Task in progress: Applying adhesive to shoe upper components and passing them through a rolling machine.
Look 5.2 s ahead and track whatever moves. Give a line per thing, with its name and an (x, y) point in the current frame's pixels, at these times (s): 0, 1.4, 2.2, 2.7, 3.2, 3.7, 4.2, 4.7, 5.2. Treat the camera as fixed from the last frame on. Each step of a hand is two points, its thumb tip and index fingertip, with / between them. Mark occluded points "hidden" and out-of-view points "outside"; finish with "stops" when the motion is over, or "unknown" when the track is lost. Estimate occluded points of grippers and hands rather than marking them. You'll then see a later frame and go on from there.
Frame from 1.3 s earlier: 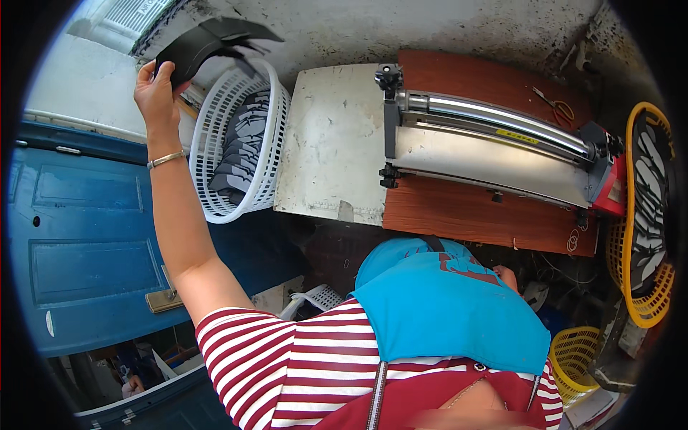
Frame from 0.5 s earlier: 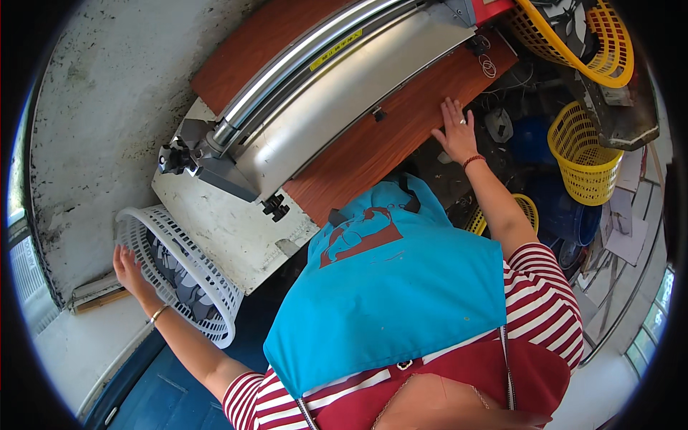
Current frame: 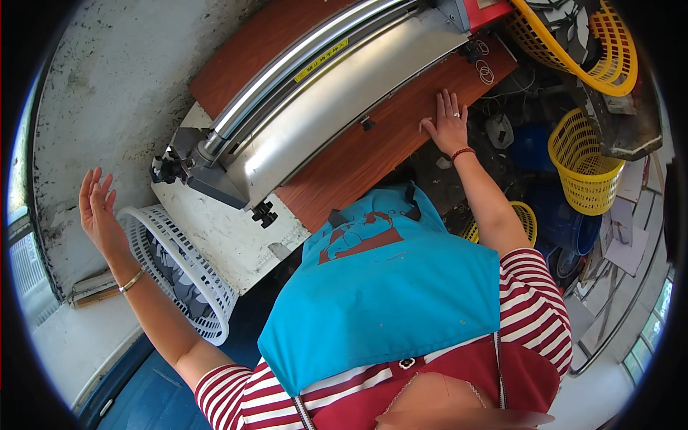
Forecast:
thick stack of black and grey shoe uppers: (570, 27) (570, 27) (570, 27) (570, 27) (570, 27) (570, 27) (570, 27) (548, 8) (543, 13)
left hand: (92, 187)/(90, 173) (100, 190)/(98, 170) (110, 176)/(108, 154) (160, 63)/(166, 33) outside outside outside (556, 2)/outside (554, 16)/outside
right hand: (415, 124)/(432, 96) (395, 103)/(416, 77) (393, 178)/(402, 144) (438, 148)/(450, 122) (506, 155)/(504, 145) (551, 148)/(548, 139) (604, 62)/(592, 50) (565, 35)/(574, 37) (569, 34)/(567, 41)

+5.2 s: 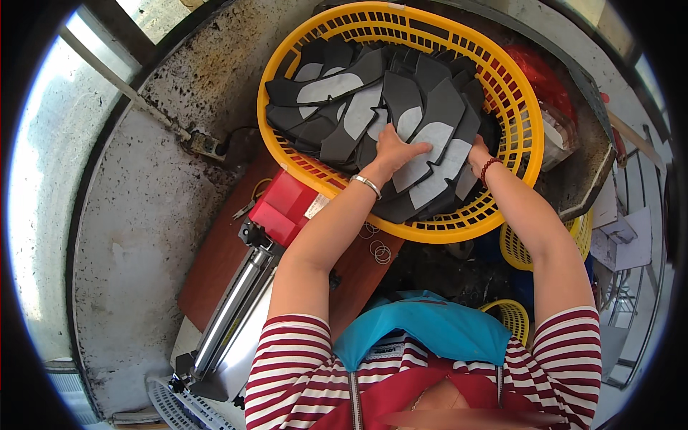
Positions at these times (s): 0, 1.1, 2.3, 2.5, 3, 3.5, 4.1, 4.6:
thick stack of black and grey shoe uppers: (428, 134) (441, 133) (412, 140) (413, 132) (410, 122) (409, 123) (425, 189) (382, 338)
left hand: (425, 149)/(394, 131) (428, 139)/(408, 117) (414, 129)/(390, 123) (411, 122)/(401, 118) (405, 104)/(394, 83) (414, 125)/(412, 102) (437, 230)/(431, 153) (390, 357)/(374, 308)
right hand: (464, 134)/(470, 137) (462, 124)/(467, 123) (424, 128)/(438, 140) (424, 121)/(431, 128) (430, 108)/(422, 107) (433, 111)/(428, 108) (463, 200)/(466, 149) (406, 338)/(402, 295)

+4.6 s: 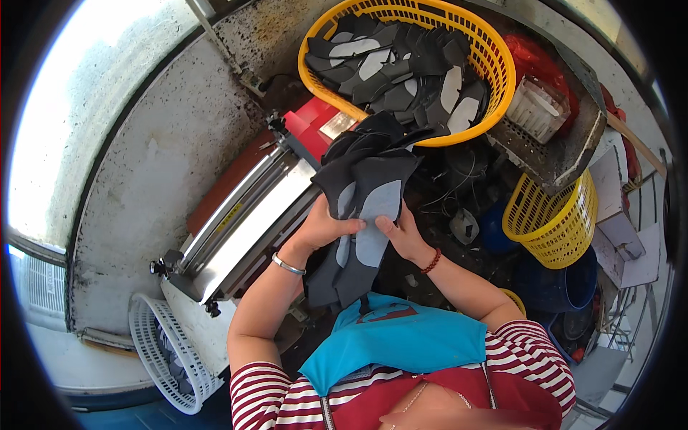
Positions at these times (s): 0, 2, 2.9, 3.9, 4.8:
thick stack of black and grey shoe uppers: (360, 210) (275, 292) (256, 290) stops
bunch of curved black shoe uppers: hidden hidden (229, 236) (192, 204) (175, 201)
left hand: (364, 226)/(357, 181) (269, 307)/(263, 293) (212, 217)/(214, 223) (202, 219)/(206, 215) (163, 205)/(168, 194)
right hand: (383, 215)/(387, 187) (289, 297)/(279, 287) (253, 237)/(251, 234) (250, 234)/(247, 231) (283, 298)/(281, 295)

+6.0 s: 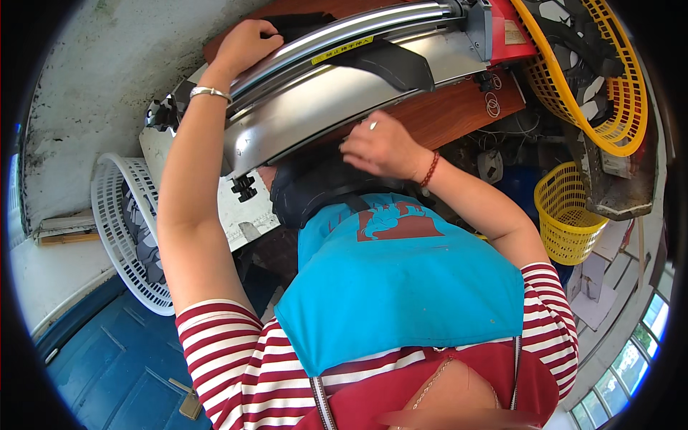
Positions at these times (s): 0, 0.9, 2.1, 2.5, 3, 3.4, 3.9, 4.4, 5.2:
bunch of curved black shoe uppers: (253, 30) (255, 31) (273, 33) (264, 24) (239, 14) (248, 22) (277, 29) (256, 27) (272, 31)
curved black shoe upper: hidden hidden (323, 79) (375, 48) hidden hidden hidden hidden hidden
curved black shoe upper: hidden hidden hidden hidden hidden (333, 187) (352, 71) (316, 16) hidden
left hand: (280, 38)/(271, 39) (277, 39)/(275, 46) (282, 36)/(273, 49) (252, 22)/(249, 21) (213, 11)/outside (220, 21)/(232, 6) (284, 36)/(272, 48) (233, 19)/(231, 17) (269, 33)/(265, 29)
right hand: (352, 161)/(344, 149) (365, 98)/(358, 89) (355, 95)/(355, 89) (342, 196)/(334, 183) (345, 204)/(335, 185) (343, 195)/(333, 186) (366, 94)/(358, 82) (333, 195)/(337, 188) (343, 193)/(337, 178)

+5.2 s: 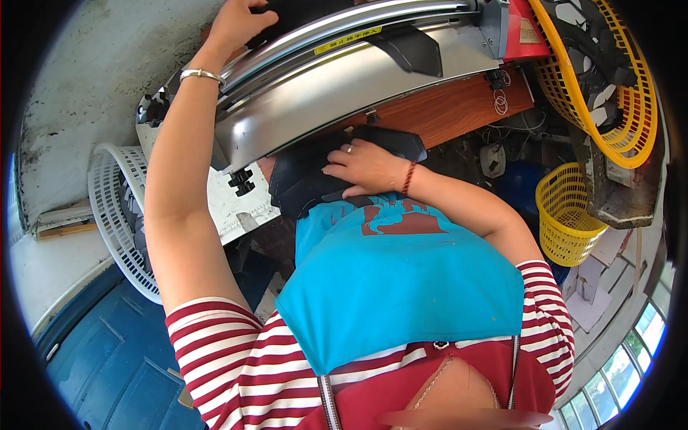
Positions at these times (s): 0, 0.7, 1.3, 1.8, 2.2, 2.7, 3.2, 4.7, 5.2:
bunch of curved black shoe uppers: (269, 19) (248, 15) (251, 8) (274, 21) (270, 18) (255, 1) (273, 19) (283, 2) (122, 34)
curved black shoe upper: hidden hidden (332, 177) (338, 177) (391, 55) outside hidden hidden hidden
curved black shoe upper: hidden hidden hidden hidden hidden (341, 175) (398, 59) (396, 38) hidden
left hand: (265, 21)/(261, 17) (230, 9)/(227, 8) (226, 8)/outside (251, 34)/(266, 28) (278, 30)/(274, 34) outside (275, 30)/(269, 34) (263, 2)/(259, 4) (97, 61)/(90, 68)
right hand: (342, 188)/(337, 173) (343, 184)/(328, 163) (347, 175)/(335, 165) (366, 164)/(350, 157) (365, 79)/(357, 62) (358, 170)/(350, 165) (365, 94)/(358, 85) (350, 174)/(336, 159) (358, 181)/(339, 156)

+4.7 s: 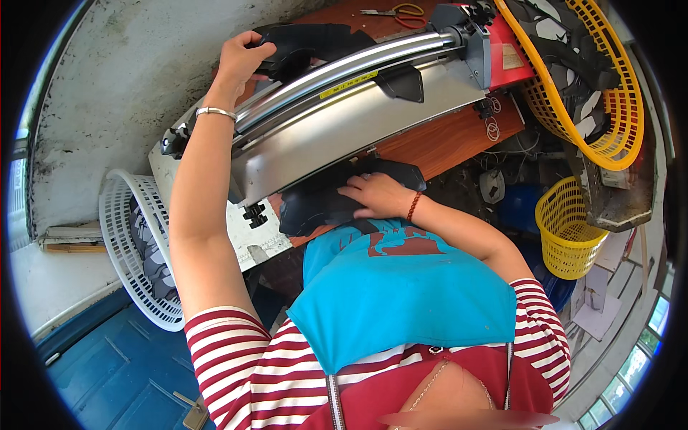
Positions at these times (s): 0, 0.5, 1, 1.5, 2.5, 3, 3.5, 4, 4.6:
bunch of curved black shoe uppers: (292, 48) (154, 69) (94, 252) (151, 256) stops
curved black shoe upper: hidden hidden hidden (327, 209) (366, 43) (334, 44) (302, 48) (272, 54) hidden
curved black shoe upper: hidden hidden hidden hidden hidden (335, 214) (387, 99) (340, 41) hidden
curved black shoe upper: hidden hidden hidden hidden hidden hidden hidden (341, 206) (395, 96)
left hand: (274, 48)/(271, 49) (125, 89)/(119, 93) (99, 235)/(94, 234) (142, 178)/(135, 168) (266, 29)/(261, 24) (252, 51)/(265, 42) (296, 73)/(291, 75) (242, 33)/(242, 7) (298, 68)/(292, 68)
right hand: (356, 209)/(343, 195) (364, 215)/(346, 192) (360, 208)/(347, 197) (365, 207)/(355, 206) (352, 218)/(335, 199) (367, 213)/(358, 210) (369, 154)/(361, 146) (359, 206)/(351, 201) (356, 190)/(344, 182)

